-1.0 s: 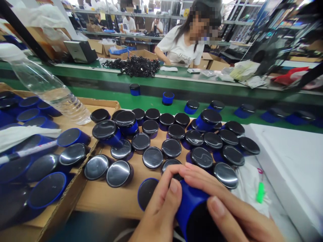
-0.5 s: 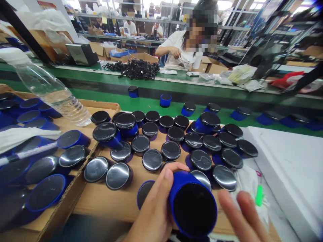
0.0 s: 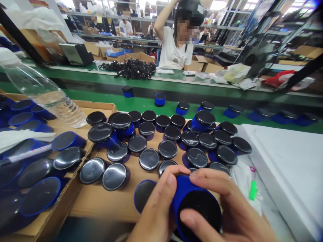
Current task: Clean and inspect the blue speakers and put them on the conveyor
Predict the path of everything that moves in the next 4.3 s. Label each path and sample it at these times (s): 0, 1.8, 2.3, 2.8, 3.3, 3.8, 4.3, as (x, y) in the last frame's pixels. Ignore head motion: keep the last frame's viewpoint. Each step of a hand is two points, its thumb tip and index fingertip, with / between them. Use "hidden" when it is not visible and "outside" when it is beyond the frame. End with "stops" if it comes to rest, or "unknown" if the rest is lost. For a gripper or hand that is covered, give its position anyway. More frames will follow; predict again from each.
blue cylindrical speaker with black top: (196, 208) (183, 207) (184, 208) (185, 209) (190, 214) (186, 212) (176, 206)
left hand: (174, 167)/(189, 174) (163, 168)/(179, 173) (164, 169)/(178, 174) (169, 171)/(182, 176) (173, 173)/(188, 183) (172, 173)/(186, 179) (156, 169)/(174, 176)

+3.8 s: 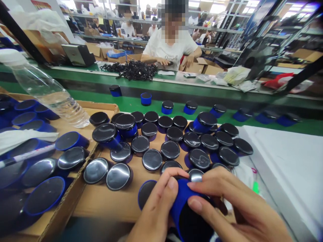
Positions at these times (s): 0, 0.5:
blue cylindrical speaker with black top: (192, 212) (182, 206)
left hand: (177, 173)/(190, 179) (161, 169)/(179, 177)
right hand: (190, 201)/(192, 199) (167, 122)/(172, 117)

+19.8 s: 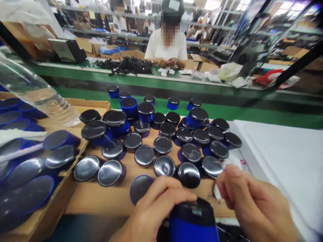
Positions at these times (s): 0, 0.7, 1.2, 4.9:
blue cylindrical speaker with black top: (193, 222) (185, 223) (178, 201) hidden
left hand: outside/(201, 202) (182, 232)/(192, 192) (81, 226)/(122, 233) unknown
right hand: (223, 164)/(231, 200) (202, 218)/(184, 165) (190, 194)/(156, 162) (126, 99)/(121, 90)

